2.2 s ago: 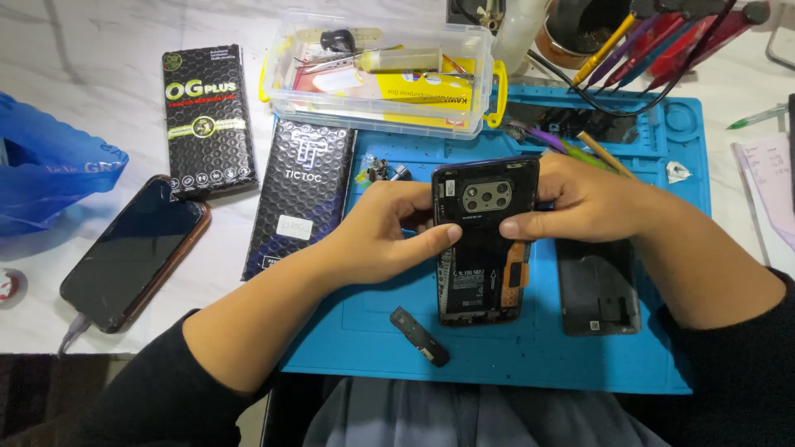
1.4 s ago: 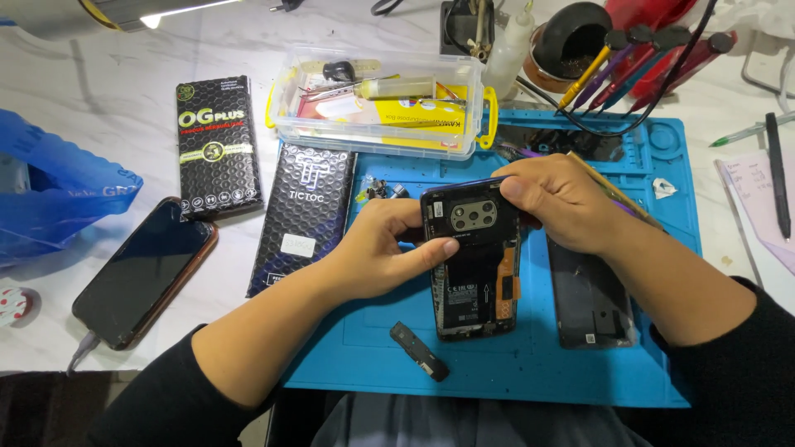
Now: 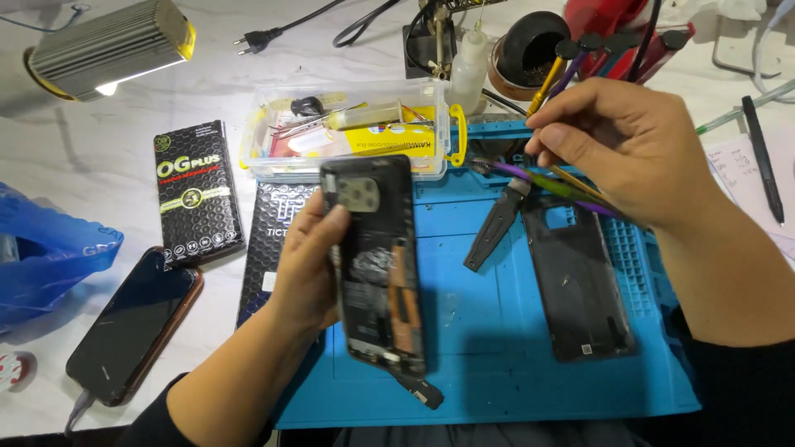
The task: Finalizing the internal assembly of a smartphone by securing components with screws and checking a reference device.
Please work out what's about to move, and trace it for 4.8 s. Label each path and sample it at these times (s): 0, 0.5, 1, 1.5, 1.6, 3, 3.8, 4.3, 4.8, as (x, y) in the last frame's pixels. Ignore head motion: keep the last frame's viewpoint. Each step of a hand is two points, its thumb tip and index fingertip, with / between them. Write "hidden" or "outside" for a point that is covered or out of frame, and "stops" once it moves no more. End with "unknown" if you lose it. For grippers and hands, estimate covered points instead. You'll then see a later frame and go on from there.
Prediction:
opened smartphone with exposed internals: (375, 263) (345, 248) (285, 264) (286, 265) (298, 266) (335, 235) (392, 264) (414, 273) (415, 274)
gray metal precision screwdriver: (364, 231) (364, 231) (364, 231) (364, 231) (370, 230) (433, 222) (494, 148) (478, 168) (475, 174)
left hand: (345, 217)/(360, 196) (291, 201)/(341, 199) (245, 196)/(310, 171) (233, 194)/(301, 168) (244, 194)/(315, 171) (286, 193)/(325, 184) (384, 218)/(405, 198) (423, 248)/(422, 229) (422, 242)/(421, 239)
right hand: (543, 134)/(532, 123) (584, 169)/(589, 166) (495, 209)/(493, 198) (400, 237)/(371, 232) (371, 225)/(369, 229) (432, 248)/(431, 196) (480, 169)/(517, 91) (468, 190)/(502, 110) (464, 201)/(499, 121)

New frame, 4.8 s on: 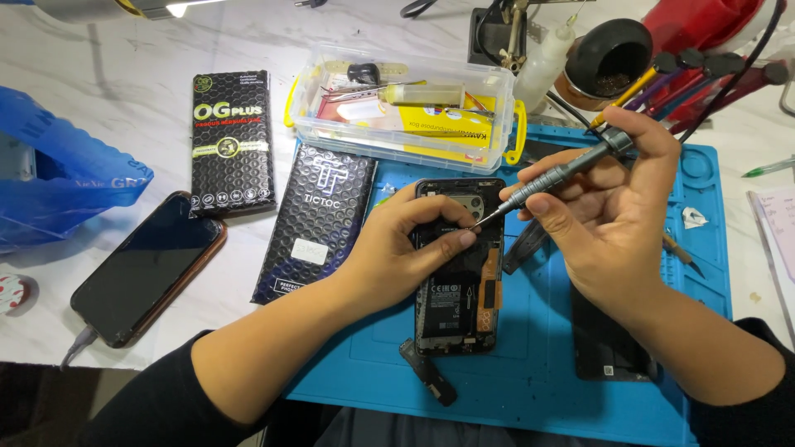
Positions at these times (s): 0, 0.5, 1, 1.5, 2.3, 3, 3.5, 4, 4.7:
gray metal precision screwdriver: (556, 175) (567, 183) (570, 183) (559, 228) (578, 218) (570, 222) (584, 182) (567, 242) (558, 252)
right hand: (535, 201)/(598, 124) (531, 207)/(615, 139) (534, 206)/(619, 139) (517, 244)/(619, 219) (539, 226)/(643, 204) (533, 230)/(634, 203) (547, 200)/(646, 137) (539, 247)/(643, 241) (537, 253)/(632, 252)

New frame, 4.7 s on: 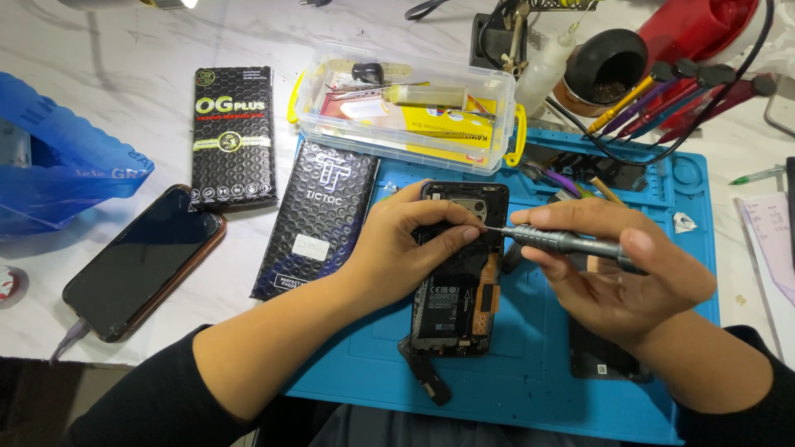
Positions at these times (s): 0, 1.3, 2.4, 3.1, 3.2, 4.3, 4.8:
gray metal precision screwdriver: (566, 243) (580, 223) (565, 234) (556, 220) (556, 220) (534, 228) (530, 235)
right hand: (541, 248)/(639, 243) (536, 236)/(649, 203) (520, 250)/(636, 217) (526, 230)/(602, 201) (524, 230)/(598, 201) (515, 251)/(560, 231) (502, 249)/(555, 239)

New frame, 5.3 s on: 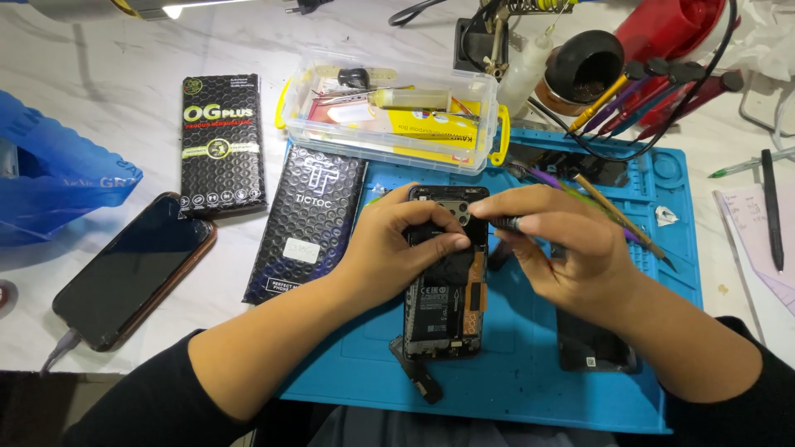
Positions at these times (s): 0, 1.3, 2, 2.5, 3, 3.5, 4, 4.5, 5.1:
opened smartphone with exposed internals: (446, 273) (447, 271) (449, 274) (449, 275) (449, 273) (443, 270) (450, 267) (455, 265) (457, 260)
gray metal precision screwdriver: (507, 223) (574, 223) (556, 249) (556, 248) (566, 230) (560, 205) stops
left hand: (466, 239)/(456, 236) (470, 250)/(460, 239) (471, 254)/(460, 248) (473, 262)/(461, 244) (469, 244)/(477, 224) (445, 236)/(423, 137) (426, 232)/(448, 157) (424, 230)/(453, 169) (424, 234)/(447, 164)
right hand: (503, 235)/(525, 224) (524, 239)/(629, 197) (505, 270)/(609, 236) (505, 268)/(608, 226) (526, 242)/(616, 202) (537, 205)/(544, 185) stops

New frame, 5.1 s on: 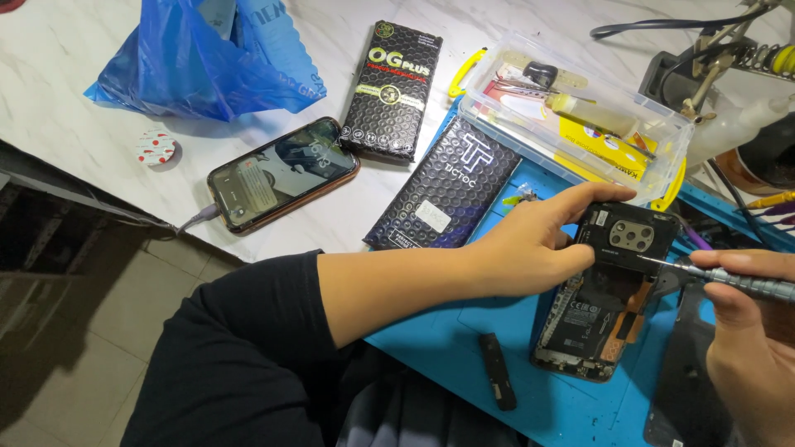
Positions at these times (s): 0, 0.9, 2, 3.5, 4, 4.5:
opened smartphone with exposed internals: (602, 292) (614, 296) (616, 299) (617, 307) (614, 309) (589, 322)
gray metal precision screwdriver: (739, 281) (738, 279) (785, 287) (758, 281) (739, 276) (670, 270)
left hand: (578, 253)/(633, 196) (582, 259)/(639, 201) (586, 261)/(639, 207) (595, 268)/(644, 210) (592, 270)/(639, 208) (571, 285)/(597, 239)
right hand: (717, 266)/(723, 253) (716, 267)/(725, 250) (704, 270)/outside (685, 275)/outside (666, 282)/outside (621, 279)/(694, 252)

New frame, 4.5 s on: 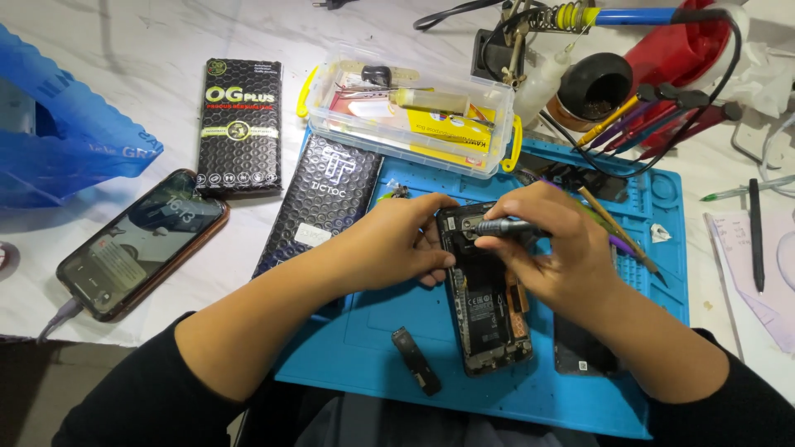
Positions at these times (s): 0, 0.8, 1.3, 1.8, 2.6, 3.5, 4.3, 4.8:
gray metal precision screwdriver: (506, 227) (480, 226) (471, 235) (473, 236) (491, 223) (482, 230) stops
smartphone in a brown case: (143, 245) (143, 245) (140, 246) (168, 277) stops
left hand: (451, 262)/(463, 213) (407, 243)/(416, 175) (131, 267)/(78, 219) (161, 343)/(113, 255) (74, 370)/(113, 320) (125, 389)/(159, 300) (55, 272)/(85, 264) (74, 291)/(137, 261)
right hand: (479, 245)/(510, 208) (457, 235)/(478, 198) (468, 256)/(474, 211) (469, 266)/(467, 209) (477, 244)/(461, 208) (474, 254)/(472, 197) stops

